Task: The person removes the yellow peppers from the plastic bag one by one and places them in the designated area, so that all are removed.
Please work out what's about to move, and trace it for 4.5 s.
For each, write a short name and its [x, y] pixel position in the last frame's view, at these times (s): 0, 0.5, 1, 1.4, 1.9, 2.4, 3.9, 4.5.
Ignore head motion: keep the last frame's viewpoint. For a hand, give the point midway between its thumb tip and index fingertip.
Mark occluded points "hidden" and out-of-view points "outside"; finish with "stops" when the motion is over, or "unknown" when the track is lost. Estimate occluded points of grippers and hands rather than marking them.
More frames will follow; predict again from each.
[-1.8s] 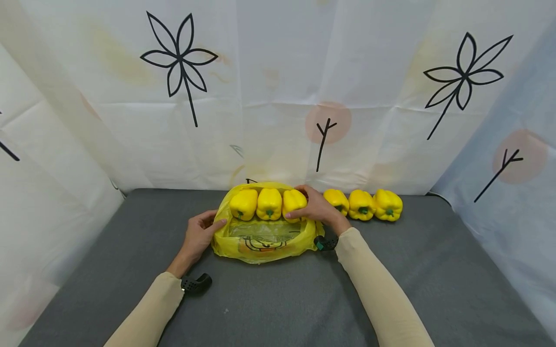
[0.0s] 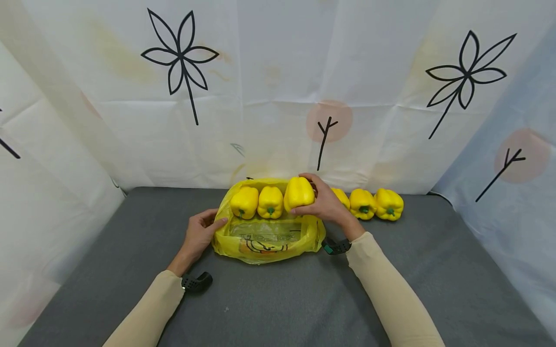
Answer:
yellow bell pepper: [300, 195] [308, 195] [323, 199] [334, 206] [340, 214] [344, 221] [343, 232] [344, 234]
right hand: [295, 192] [303, 193] [318, 198] [329, 204] [336, 211] [340, 218] [339, 229] [340, 231]

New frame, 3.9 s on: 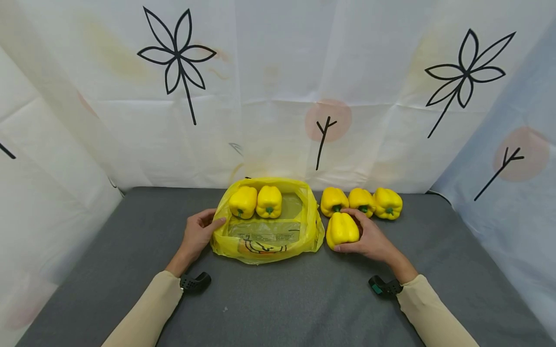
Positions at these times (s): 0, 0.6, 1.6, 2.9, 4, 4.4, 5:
right hand: [338, 229] [339, 231] [338, 230] [343, 224] [346, 212] [344, 209] [333, 200]

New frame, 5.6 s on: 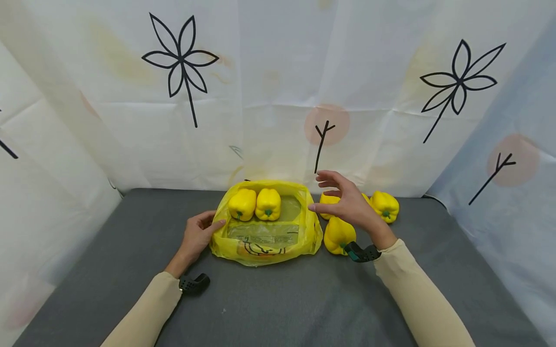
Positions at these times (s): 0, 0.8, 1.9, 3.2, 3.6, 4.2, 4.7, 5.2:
right hand: [313, 190] [291, 183] [272, 186] [266, 191] [264, 192] [265, 195] stops

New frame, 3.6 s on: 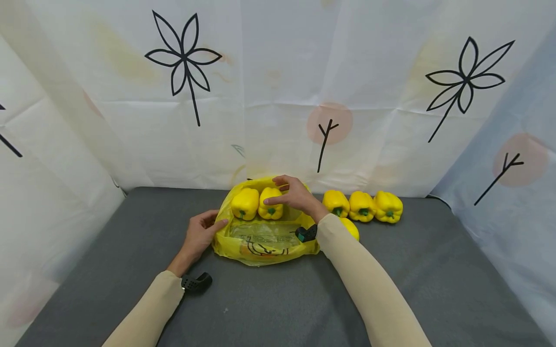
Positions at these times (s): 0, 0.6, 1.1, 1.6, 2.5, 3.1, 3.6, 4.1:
yellow bell pepper: [271, 203] [271, 203] [271, 203] [271, 203] [273, 203] [276, 201] [281, 197] [289, 196]
right hand: [267, 191] [268, 195] [268, 196] [268, 197] [268, 199] [273, 196] [277, 192] [286, 191]

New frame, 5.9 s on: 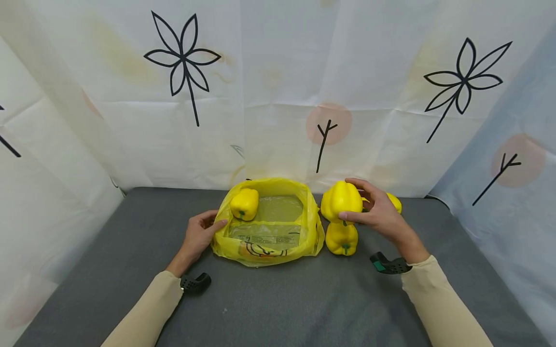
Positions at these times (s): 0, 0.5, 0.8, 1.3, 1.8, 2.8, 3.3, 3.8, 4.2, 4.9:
yellow bell pepper: [345, 201] [362, 206] [373, 209] [380, 219] [379, 228] [374, 236] stops
right hand: [343, 196] [362, 200] [372, 203] [380, 212] [379, 222] [373, 229] [372, 229] [373, 227] [375, 221] [367, 209]

